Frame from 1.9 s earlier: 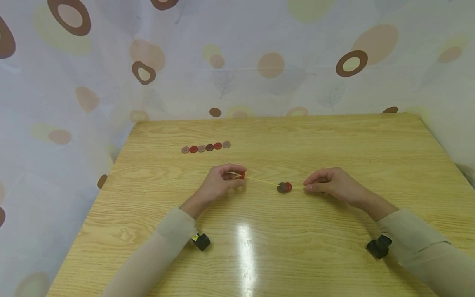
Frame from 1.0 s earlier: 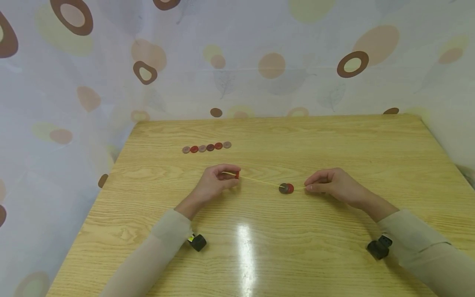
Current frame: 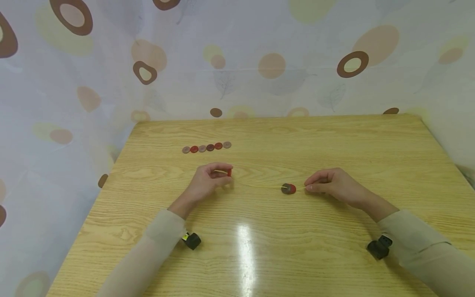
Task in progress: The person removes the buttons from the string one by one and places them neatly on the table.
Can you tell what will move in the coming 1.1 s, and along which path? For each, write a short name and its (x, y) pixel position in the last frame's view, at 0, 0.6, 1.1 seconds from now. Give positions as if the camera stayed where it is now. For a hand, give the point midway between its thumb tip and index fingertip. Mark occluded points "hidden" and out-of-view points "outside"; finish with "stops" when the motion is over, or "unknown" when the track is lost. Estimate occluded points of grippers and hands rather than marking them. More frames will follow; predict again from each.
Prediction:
red button: (229, 172) (233, 157) hidden
left hand: (237, 172) (241, 157) unknown

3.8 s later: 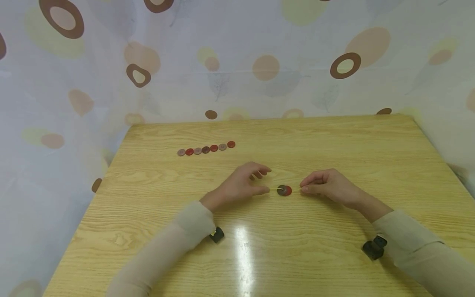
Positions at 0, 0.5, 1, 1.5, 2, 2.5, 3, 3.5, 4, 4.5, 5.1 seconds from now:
dark gray button: (282, 191) (282, 191) (282, 191) (282, 191) (282, 190) (278, 188) (276, 187) (274, 187) (269, 186) (263, 185) (255, 185)
left hand: (273, 179) (287, 186) (290, 189) (290, 191) (289, 190) (285, 188) (283, 187) (281, 187) (277, 186) (270, 184) (262, 184)

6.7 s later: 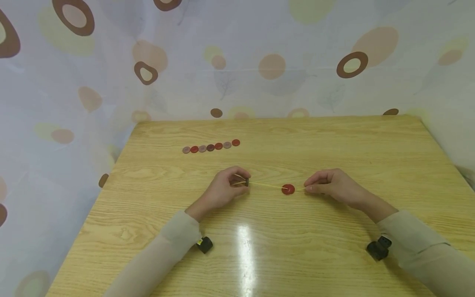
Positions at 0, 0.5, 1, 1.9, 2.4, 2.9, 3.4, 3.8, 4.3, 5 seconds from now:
dark gray button: (246, 182) (243, 182) (239, 181) (231, 180) (230, 179) (239, 164) (247, 142) stops
left hand: (254, 182) (252, 182) (247, 181) (240, 180) (239, 178) (247, 165) (255, 141) (252, 138) stops

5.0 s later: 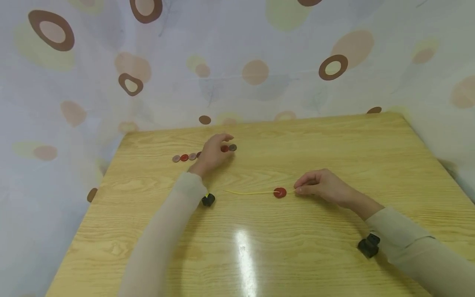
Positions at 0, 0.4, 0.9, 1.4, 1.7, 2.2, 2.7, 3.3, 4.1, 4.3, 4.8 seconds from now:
yellow string: (259, 193) (259, 193) (268, 192) (269, 192) (271, 192) (272, 192) (272, 192) (272, 191) stops
left hand: (239, 146) (251, 157) (270, 177) (284, 188) (287, 191) (287, 192) (286, 192) (285, 190) (283, 188) stops

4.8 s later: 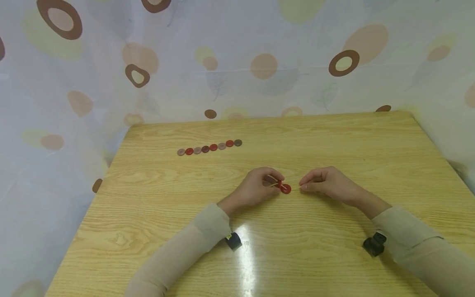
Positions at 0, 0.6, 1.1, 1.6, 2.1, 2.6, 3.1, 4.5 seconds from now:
red button: (278, 184) (277, 183) (273, 182) (270, 182) (265, 182) (261, 181) (256, 181) (245, 180)
left hand: (285, 184) (283, 183) (280, 182) (276, 181) (272, 182) (269, 181) (263, 180) (253, 179)

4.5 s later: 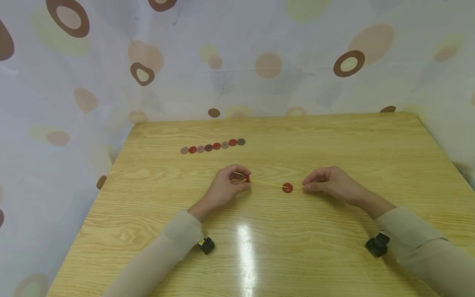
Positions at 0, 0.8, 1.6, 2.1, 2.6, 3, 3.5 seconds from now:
red button: (248, 179) (243, 179) (240, 179) (238, 179) (235, 179) (233, 179) hidden
left hand: (255, 178) (251, 178) (248, 179) (246, 179) (243, 179) (241, 178) unknown

